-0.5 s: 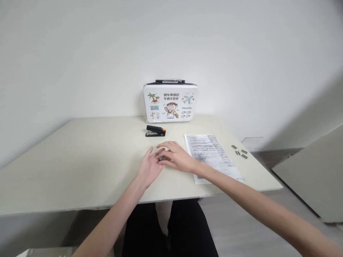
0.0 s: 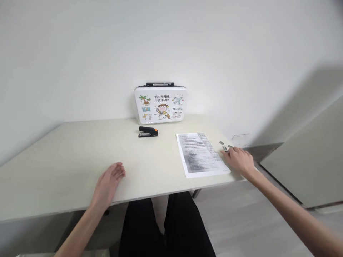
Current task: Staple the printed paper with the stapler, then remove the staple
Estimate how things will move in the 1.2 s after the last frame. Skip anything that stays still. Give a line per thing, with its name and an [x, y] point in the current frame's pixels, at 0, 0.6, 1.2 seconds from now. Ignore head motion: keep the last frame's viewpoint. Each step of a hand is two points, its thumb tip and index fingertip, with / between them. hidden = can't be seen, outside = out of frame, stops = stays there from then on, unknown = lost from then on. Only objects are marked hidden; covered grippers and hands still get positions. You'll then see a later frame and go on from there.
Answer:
small strip of metal staples: [186, 157] [226, 154] [226, 154]
left hand: [119, 166]/[121, 167] [122, 181]/[124, 181] [123, 183]/[126, 182]
right hand: [223, 152]/[229, 156] [230, 157]/[231, 165] [230, 158]/[232, 167]

